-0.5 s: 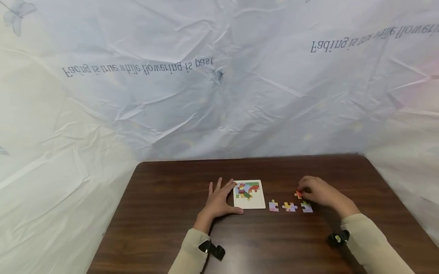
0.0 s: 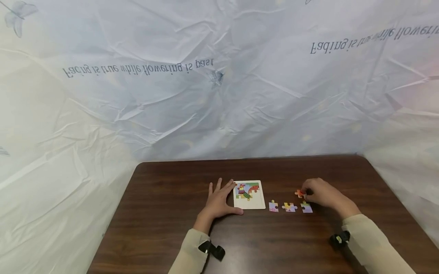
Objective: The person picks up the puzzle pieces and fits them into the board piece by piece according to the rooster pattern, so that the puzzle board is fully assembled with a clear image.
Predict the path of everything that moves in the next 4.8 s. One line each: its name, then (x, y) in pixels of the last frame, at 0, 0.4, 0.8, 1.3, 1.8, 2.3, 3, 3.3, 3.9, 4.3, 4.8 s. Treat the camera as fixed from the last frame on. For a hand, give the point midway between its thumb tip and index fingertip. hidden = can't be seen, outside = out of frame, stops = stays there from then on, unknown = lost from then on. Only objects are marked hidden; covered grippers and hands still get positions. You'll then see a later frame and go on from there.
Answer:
red and orange puzzle piece: (300, 193) (298, 192) (282, 189) (263, 190) (257, 192) stops
right hand: (305, 198) (301, 196) (285, 192) (267, 194) (258, 196) (256, 197) (256, 197) (256, 197) (255, 197) (262, 194) (275, 209)

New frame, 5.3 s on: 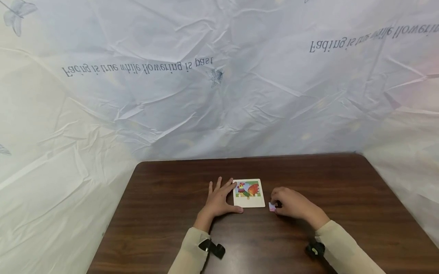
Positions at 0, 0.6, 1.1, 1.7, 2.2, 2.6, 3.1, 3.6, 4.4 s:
purple and pink corner puzzle piece: (273, 206) (273, 207) (270, 203) (255, 201) (246, 201) (242, 200) stops
right hand: (275, 211) (276, 210) (272, 207) (254, 203) (246, 202) (242, 203) (240, 204) (243, 200) (286, 206)

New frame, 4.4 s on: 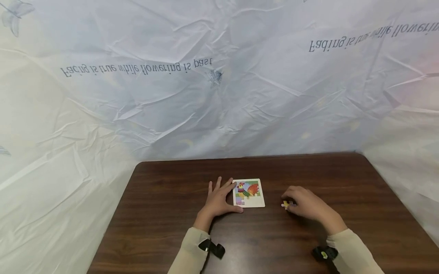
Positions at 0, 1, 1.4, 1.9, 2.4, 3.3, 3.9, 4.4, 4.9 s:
yellow and purple puzzle piece: (287, 205) (277, 202) (261, 198) (248, 198) (248, 200) (248, 200) stops
right hand: (286, 205) (279, 206) (260, 201) (248, 201) (248, 202) (247, 203) (249, 208) (253, 205) (277, 197)

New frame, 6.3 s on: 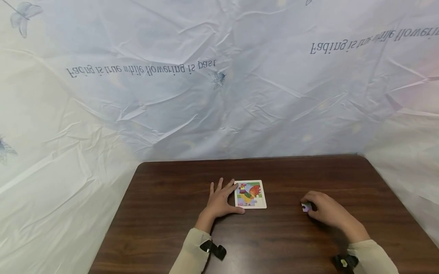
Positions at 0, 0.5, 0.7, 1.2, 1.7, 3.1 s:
green and lavender corner puzzle piece: (307, 207) (300, 205) (297, 204) (283, 202) (266, 201) (260, 202)
right hand: (306, 211) (300, 209) (297, 207) (282, 204) (266, 204) (260, 205)

